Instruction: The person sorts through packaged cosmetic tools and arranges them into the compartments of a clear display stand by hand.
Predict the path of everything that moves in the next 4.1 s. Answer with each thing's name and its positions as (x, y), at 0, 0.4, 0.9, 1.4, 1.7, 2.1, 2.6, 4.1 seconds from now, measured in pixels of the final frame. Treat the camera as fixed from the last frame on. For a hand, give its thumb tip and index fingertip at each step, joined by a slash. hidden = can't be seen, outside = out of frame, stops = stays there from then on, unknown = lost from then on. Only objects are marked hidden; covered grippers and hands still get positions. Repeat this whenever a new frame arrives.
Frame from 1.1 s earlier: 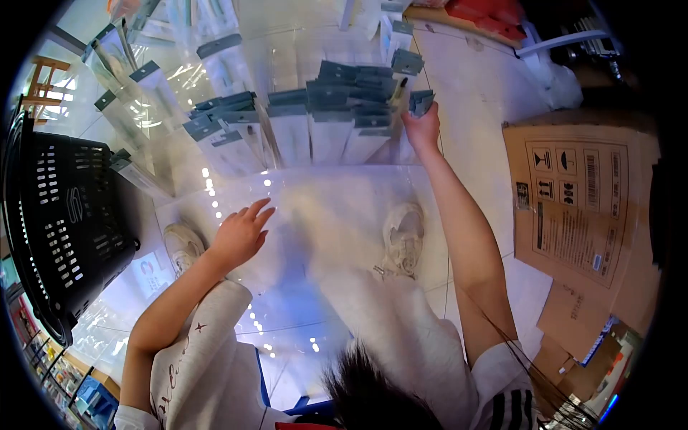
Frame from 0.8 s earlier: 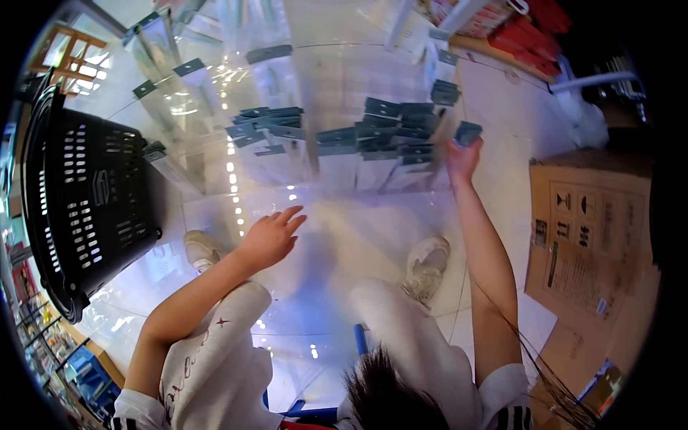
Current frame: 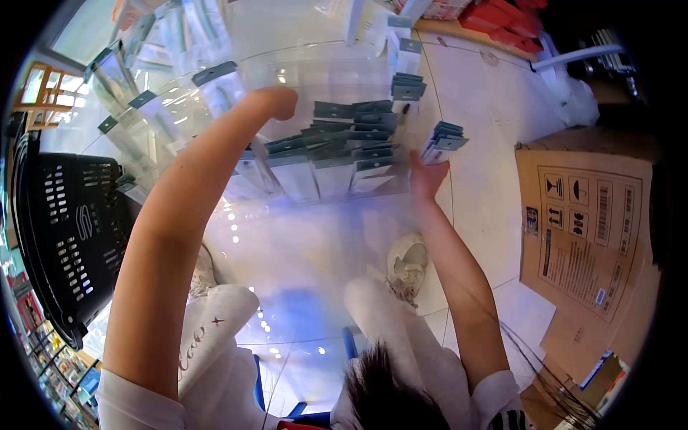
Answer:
small bunch of teal-topped tool packets: (442, 144) (446, 128) (442, 117) (440, 121) (444, 125) (440, 134) (420, 130) (420, 130)
clear display stand with packets: (323, 156) (316, 153) (314, 143) (311, 140) (307, 145) (294, 150) stops
large bunch of pale cosmetic tool packets: (188, 32) (188, 32) (188, 32) (188, 32) (188, 32) (188, 32) (188, 32) (199, 10)
left hand: (285, 112)/(285, 111) (287, 136)/(285, 134) (287, 127)/(285, 123) (289, 123)/(289, 117) (284, 119)/(288, 118) (187, 246)/(197, 228) (127, 252)/(127, 237) (182, 28)/(182, 39)
right hand: (415, 151)/(436, 154) (416, 135)/(436, 145) (412, 124)/(431, 135) (408, 128)/(428, 141) (402, 133)/(427, 140) (412, 158)/(443, 150) (309, 155)/(331, 117) (196, 39)/(229, 8)

